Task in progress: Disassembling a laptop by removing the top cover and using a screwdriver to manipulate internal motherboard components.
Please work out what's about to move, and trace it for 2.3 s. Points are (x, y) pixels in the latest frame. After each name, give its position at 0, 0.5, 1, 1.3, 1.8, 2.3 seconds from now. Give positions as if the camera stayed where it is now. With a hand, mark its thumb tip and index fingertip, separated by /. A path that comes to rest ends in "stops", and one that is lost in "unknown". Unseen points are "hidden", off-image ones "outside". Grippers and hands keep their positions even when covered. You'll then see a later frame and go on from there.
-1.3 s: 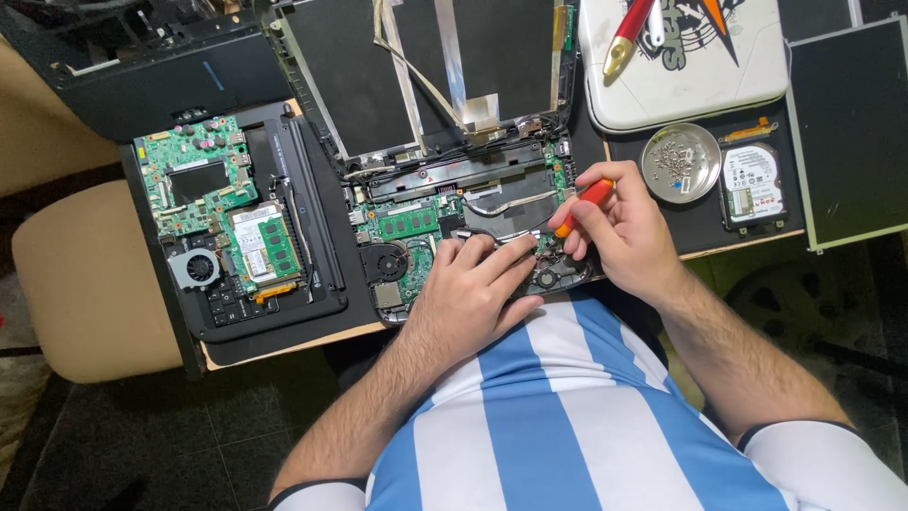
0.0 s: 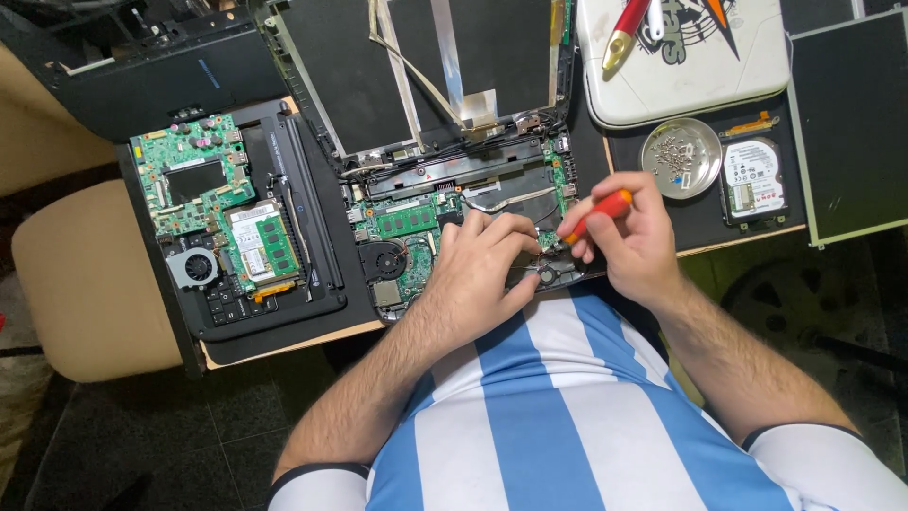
red and orange screwdriver: (593, 220) (588, 253) (588, 265) (585, 271) (567, 280) (561, 277)
right hand: (595, 210)/(601, 190) (570, 254)/(585, 234) (578, 272)/(583, 249) (577, 280)/(582, 256) (563, 296)/(550, 280) (584, 294)/(556, 274)

